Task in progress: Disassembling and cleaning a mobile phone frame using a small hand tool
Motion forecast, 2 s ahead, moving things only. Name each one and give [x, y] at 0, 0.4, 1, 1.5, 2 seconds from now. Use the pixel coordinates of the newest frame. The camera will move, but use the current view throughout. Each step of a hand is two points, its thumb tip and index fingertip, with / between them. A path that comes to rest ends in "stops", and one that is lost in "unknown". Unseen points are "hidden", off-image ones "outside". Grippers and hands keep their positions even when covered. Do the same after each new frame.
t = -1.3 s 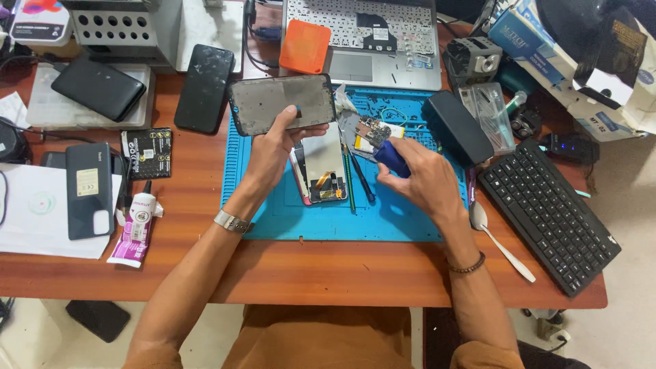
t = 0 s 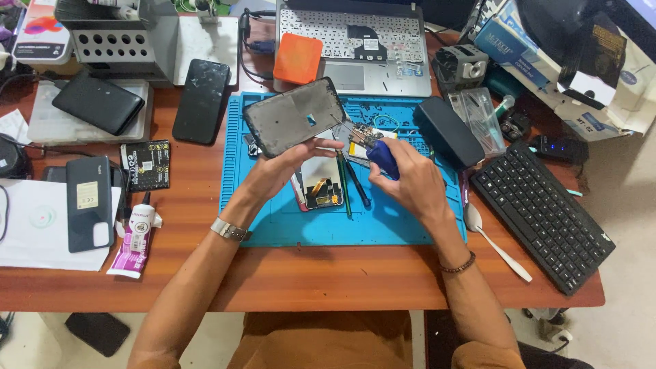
gray phone frame with black rim: [294, 116] [297, 124] [299, 147] stops
left hand: [308, 147]/[325, 139] [227, 111]/[314, 107] [284, 123]/[323, 125] [277, 110]/[321, 123] [281, 113]/[320, 121]

